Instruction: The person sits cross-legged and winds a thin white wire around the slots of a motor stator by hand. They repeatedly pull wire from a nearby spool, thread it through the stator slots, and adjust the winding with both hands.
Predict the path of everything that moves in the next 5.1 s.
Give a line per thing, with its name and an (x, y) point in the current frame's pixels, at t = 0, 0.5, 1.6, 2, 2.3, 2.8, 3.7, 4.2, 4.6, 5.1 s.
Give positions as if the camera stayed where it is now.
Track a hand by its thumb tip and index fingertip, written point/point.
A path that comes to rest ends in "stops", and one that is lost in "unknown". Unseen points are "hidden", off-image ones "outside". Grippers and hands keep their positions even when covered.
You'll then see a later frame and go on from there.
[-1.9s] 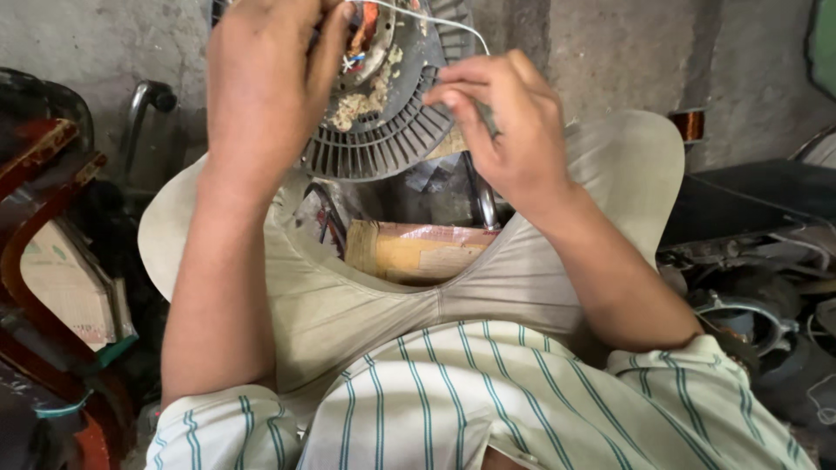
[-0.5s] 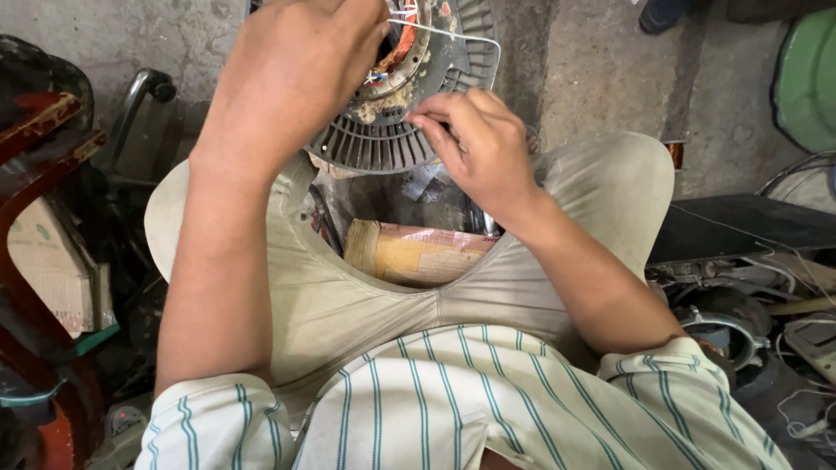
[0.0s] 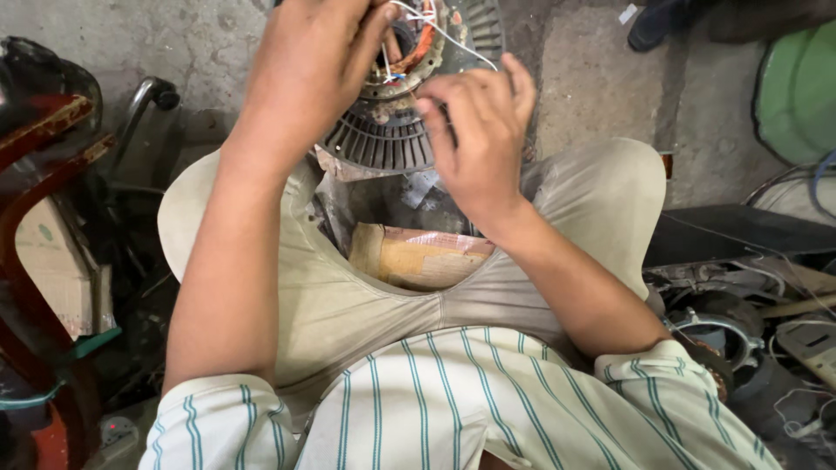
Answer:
thin white wire: (455, 42) (398, 91) (466, 176) (493, 149) (471, 138) (483, 107) (410, 71) (423, 63) (426, 68) (438, 76)
left hand: (382, 16)/(370, 7) (371, 21)/(369, 24) (408, 116)/(413, 84) (411, 125)/(418, 110) (441, 135)/(449, 129) (457, 121)/(453, 101) (385, 89)/(388, 53) (384, 98)/(395, 65) (406, 98)/(392, 44) (392, 60)/(372, 59)
right hand: (417, 99)/(426, 91) (407, 51)/(411, 48) (522, 269)/(534, 295) (561, 201)/(569, 177) (473, 186)/(465, 177) (567, 88)/(544, 132) (419, 87)/(436, 113) (454, 30)/(478, 75) (457, 47)/(466, 93) (525, 20)/(490, 33)

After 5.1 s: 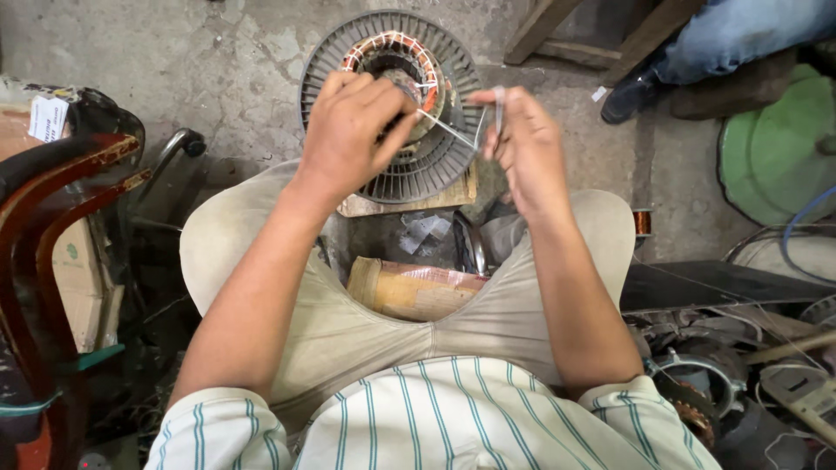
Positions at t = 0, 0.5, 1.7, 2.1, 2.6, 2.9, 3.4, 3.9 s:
thin white wire: (451, 131) (499, 121) (436, 111) (440, 118) (441, 116) (446, 117) (444, 114) (435, 109)
left hand: (416, 117)/(400, 116) (404, 104)/(391, 102) (404, 97)/(397, 97) (398, 100)/(393, 94) (398, 95)/(389, 85) (393, 94)/(388, 82) (395, 93)/(390, 84) (381, 97)/(379, 91)
right hand: (519, 93)/(492, 100) (651, 112)/(638, 125) (462, 163)/(456, 137) (465, 162)/(471, 136) (466, 149)/(464, 146) (436, 161)/(433, 150) (423, 153)/(420, 147) (417, 149)/(420, 140)

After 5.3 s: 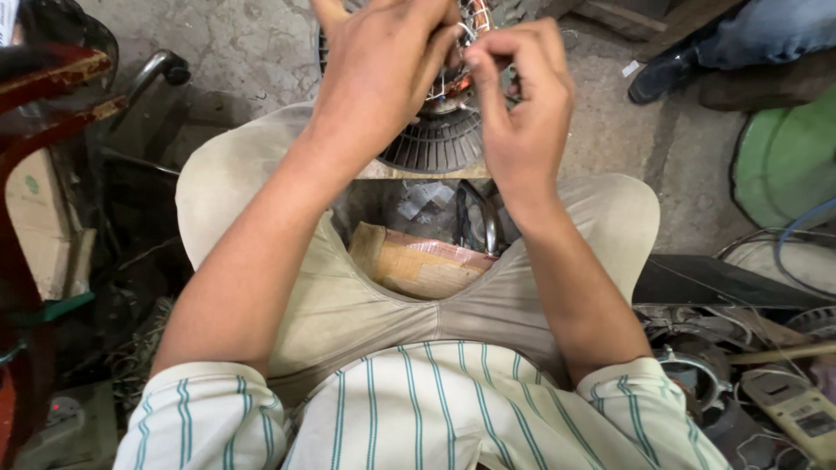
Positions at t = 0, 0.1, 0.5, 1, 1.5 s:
thin white wire: (465, 37) (483, 82) (477, 155) (477, 147) (479, 148)
left hand: (446, 31)/(442, 24) (458, 39)/(454, 27) (479, 79)/(474, 67) (474, 95)/(473, 69) (461, 141)/(467, 102)
right hand: (472, 54)/(478, 54) (501, 56)/(501, 64) (577, 165)/(561, 172) (508, 210)/(501, 221) (509, 222)/(503, 230)

